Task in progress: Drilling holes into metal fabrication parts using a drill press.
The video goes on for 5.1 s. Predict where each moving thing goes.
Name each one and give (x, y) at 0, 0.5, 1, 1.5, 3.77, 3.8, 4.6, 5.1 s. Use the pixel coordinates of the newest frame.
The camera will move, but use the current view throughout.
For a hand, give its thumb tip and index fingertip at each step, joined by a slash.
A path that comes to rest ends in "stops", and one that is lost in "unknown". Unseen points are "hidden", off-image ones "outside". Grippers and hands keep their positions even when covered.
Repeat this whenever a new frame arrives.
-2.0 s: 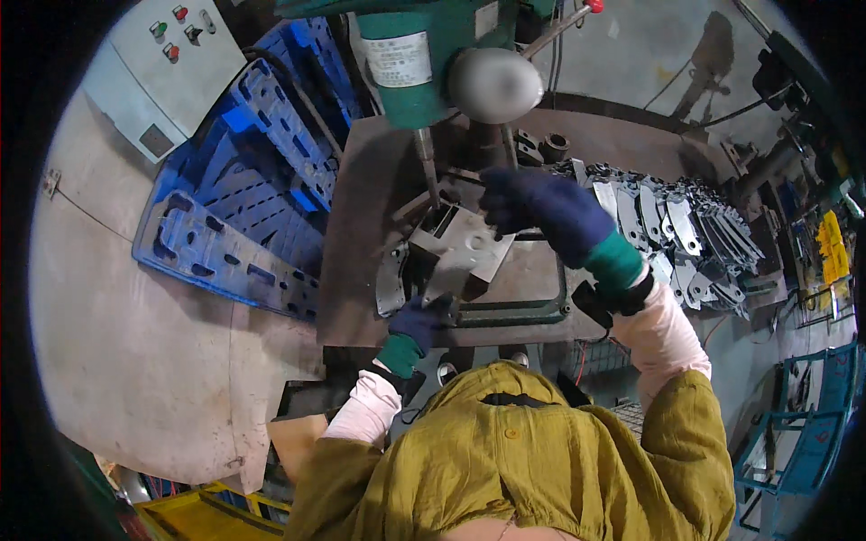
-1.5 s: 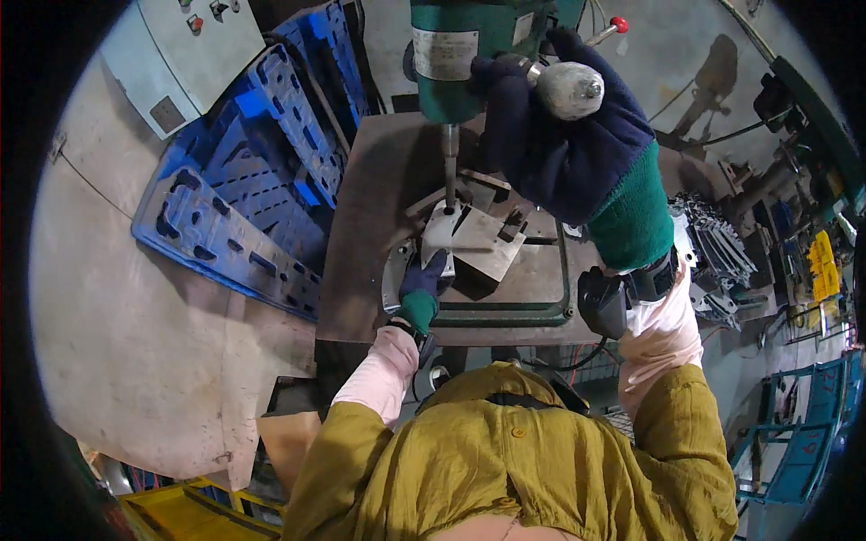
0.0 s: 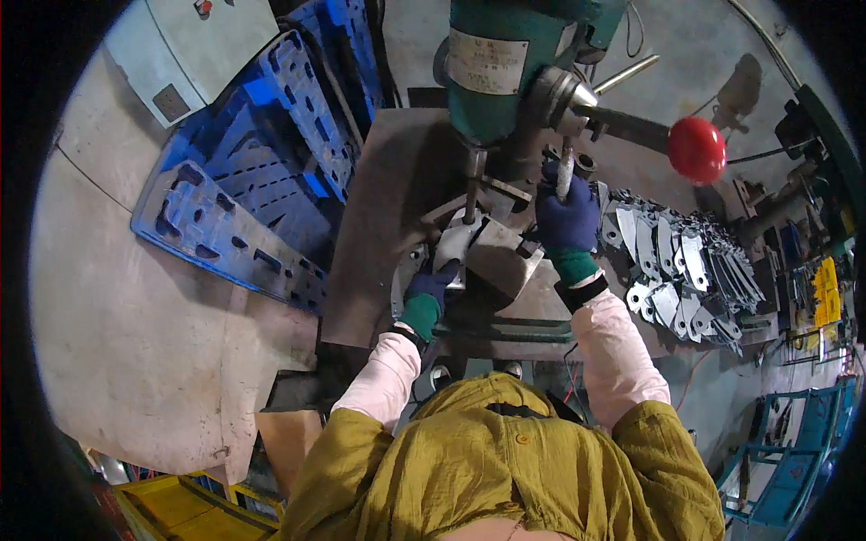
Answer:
curved metal plate with hole: (455, 245) (455, 248) (453, 246) (460, 253) (428, 239) (437, 236) (432, 241) (447, 244)
curved metal plate with hole: hidden hidden hidden hidden (692, 312) (692, 312) (674, 309) (690, 316)
left hand: (453, 263)/(442, 270) (453, 264)/(450, 262) (452, 259)/(452, 265) (472, 269)/(452, 238) (414, 256)/(419, 264) (421, 262)/(423, 262) (429, 294)/(427, 259) (442, 267)/(439, 266)
right hand: (543, 186)/(554, 174) (547, 184)/(556, 168) (544, 183)/(556, 165) (508, 238)/(518, 182) (632, 321)/(645, 316) (640, 320)/(654, 316) (697, 313)/(702, 318) (677, 339)/(674, 330)

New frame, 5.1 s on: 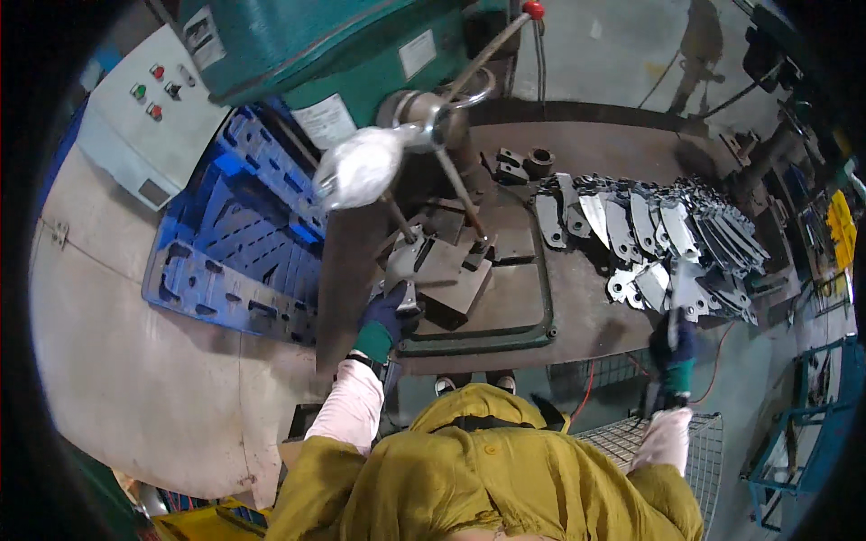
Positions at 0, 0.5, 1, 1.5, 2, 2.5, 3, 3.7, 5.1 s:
drill press feed handle with three spokes: (428, 122) (428, 122) (428, 122) (428, 122) (428, 122) (362, 138) (363, 133) (355, 133) (386, 136)
curved metal plate with hole: (402, 268) (406, 271) (416, 272) (426, 263) (415, 275) (407, 276) (407, 276) (407, 276) (420, 267)
curved metal plate with hole: (681, 295) (395, 219) (502, 283) (585, 282) stops
left hand: (406, 290)/(406, 288) (416, 288)/(422, 284) (417, 293)/(422, 289) (422, 284)/(428, 281) (417, 285)/(424, 290) (334, 113)/(334, 91) (396, 69)/(407, 59) (391, 83)/(399, 73) (423, 289)/(430, 283)
right hand: (670, 323)/(667, 313) (432, 270)/(428, 247) (513, 320)/(519, 310) (608, 290)/(613, 282) (453, 277)/(453, 250) (422, 159)/(458, 76) (406, 145)/(460, 82) (377, 137)/(444, 74) (421, 96)/(348, 134)

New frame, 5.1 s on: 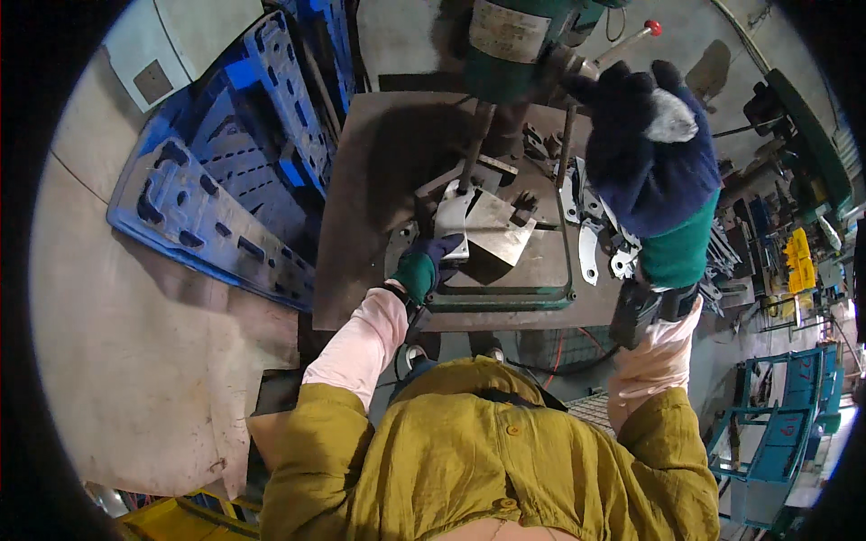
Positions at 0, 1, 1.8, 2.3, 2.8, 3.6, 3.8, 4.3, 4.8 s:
curved metal plate with hole: (451, 219) (449, 220) (446, 220) (447, 218) (447, 222) (444, 223) (447, 221) (448, 221) (449, 237)
left hand: (455, 242)/(458, 237) (456, 230)/(455, 240) (454, 240)/(439, 240) (455, 235)/(434, 245) (450, 238)/(440, 241) (452, 235)/(444, 241) (454, 231)/(445, 244) (456, 228)/(448, 239) (435, 253)/(432, 255)
right hand: (666, 77)/(604, 64) (546, 190)/(530, 168) (538, 161)/(535, 160) (541, 160)/(539, 159) (544, 150)/(552, 142) (564, 104)/(571, 92) (567, 104)/(577, 94) (538, 171)/(522, 175) (640, 87)/(587, 82)

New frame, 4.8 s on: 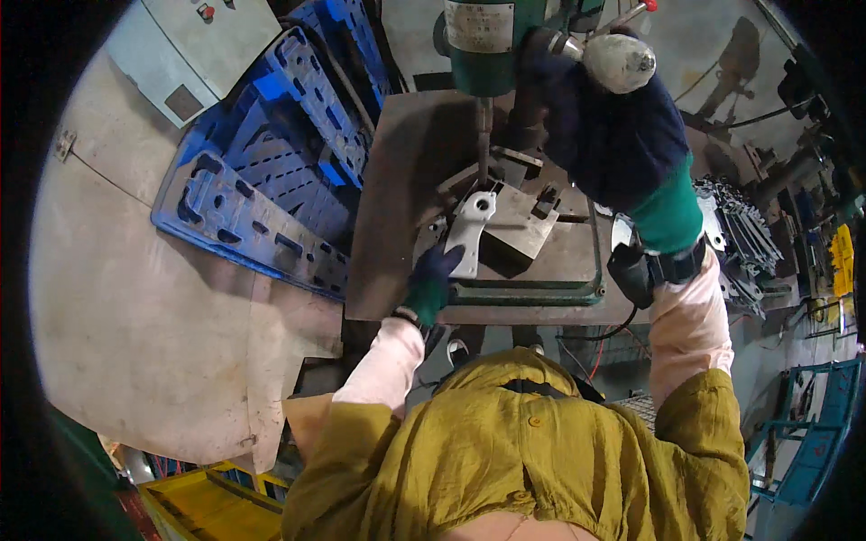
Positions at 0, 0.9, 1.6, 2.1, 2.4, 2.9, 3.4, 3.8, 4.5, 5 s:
drill press feed handle with three spokes: (575, 54) (557, 60) (557, 60) (557, 60) (557, 60) (557, 60) (557, 60) (557, 60) (555, 51) (560, 47)
curved metal plate with hole: (467, 233) (424, 245) (412, 243) (412, 246) (402, 244) (414, 256) stops
curved metal plate with hole: (621, 233) (621, 233) (621, 233) (621, 233) (615, 240) (618, 264) (622, 279) (616, 265) (455, 237) (461, 219)
left hand: (452, 249)/(453, 250) (439, 264)/(408, 248) (422, 263)/(394, 248) (433, 267)/(399, 244) (411, 275)/(390, 265) (405, 305)/(383, 289) (500, 296)/(497, 278) (547, 291)/(541, 260) (462, 269)/(455, 259) (462, 231)/(463, 234)
right hand: (616, 53)/(555, 58) (665, 240)/(641, 248) (649, 253)/(625, 260) (649, 271)/(634, 276) (616, 273)/(633, 258) (606, 315)/(620, 288) (626, 317)/(627, 302) (651, 251)/(647, 246) (616, 44)/(537, 43) (574, 28)/(497, 37)

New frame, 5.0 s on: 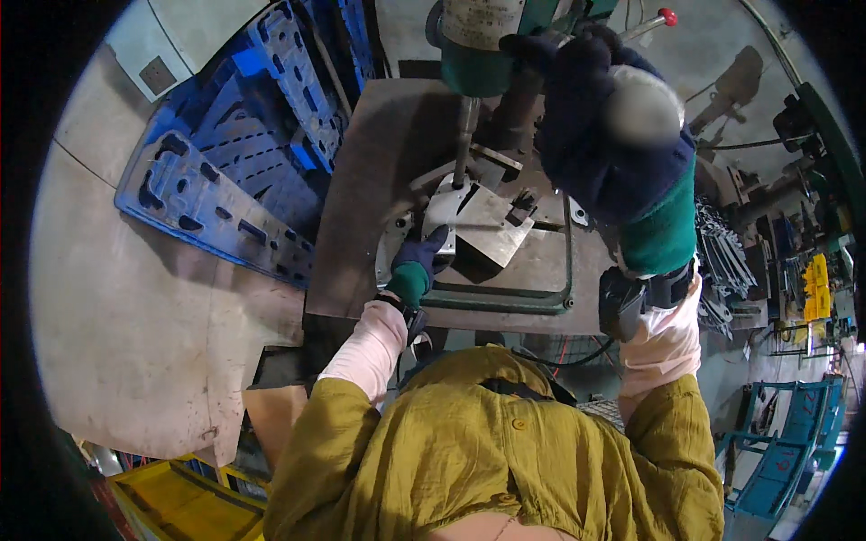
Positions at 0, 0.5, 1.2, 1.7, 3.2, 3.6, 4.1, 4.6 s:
curved metal plate with hole: (441, 216) (443, 215) (444, 214) (444, 215) (439, 214) (415, 242) (386, 245) (388, 239)
left hand: (441, 228)/(441, 232) (440, 225)/(441, 226) (446, 231)/(434, 229) (446, 228)/(437, 227) (434, 224)/(434, 227) (403, 265)/(397, 256) (377, 262)/(364, 260) (389, 264)/(368, 250)
right hand: (608, 47)/(521, 39) (542, 169)/(508, 153) (537, 152)/(541, 143) (543, 141)/(551, 131) (563, 131)/(517, 128) (632, 105)/(568, 110) (644, 235)/(622, 236) (624, 255)/(644, 240)

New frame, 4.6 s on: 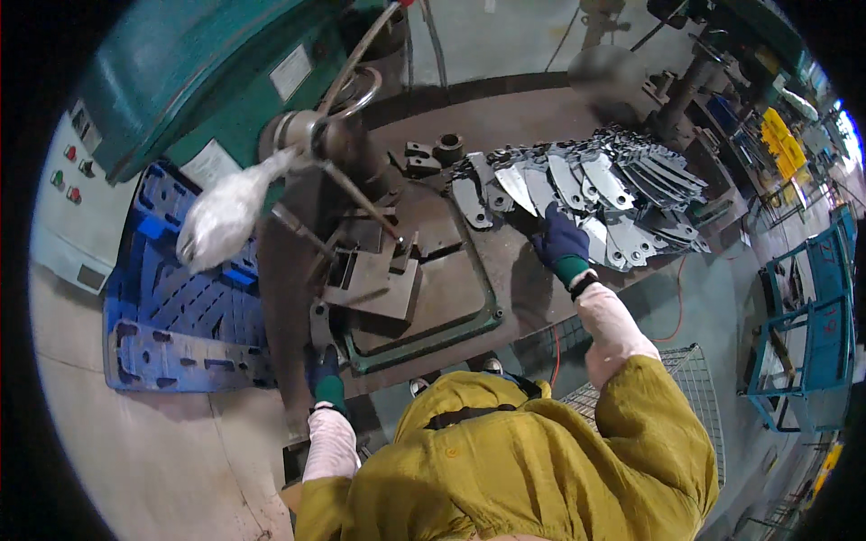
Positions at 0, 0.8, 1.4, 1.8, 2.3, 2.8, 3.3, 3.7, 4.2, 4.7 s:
drill press feed handle with three spokes: (311, 141) (311, 141) (283, 147) (294, 126) (313, 131) (353, 114) (356, 110) (360, 110) (367, 108) (350, 119)
curved metal plate with hole: (541, 193) (483, 239) (347, 316) (343, 289) (341, 293) stops
left hand: (331, 349)/(313, 344) (370, 342)/(364, 328) (365, 349)/(350, 332) (349, 307)/(350, 302) (342, 309)/(342, 304) stops
right hand: (537, 233)/(552, 206) (513, 208)/(506, 216) (291, 123)/(226, 203) (245, 117)/(198, 172) (313, 267)/(299, 259) (351, 230)/(352, 223) (357, 207)/(364, 196) (360, 200)/(367, 185) (369, 191)/(368, 159) (381, 132)/(363, 108)

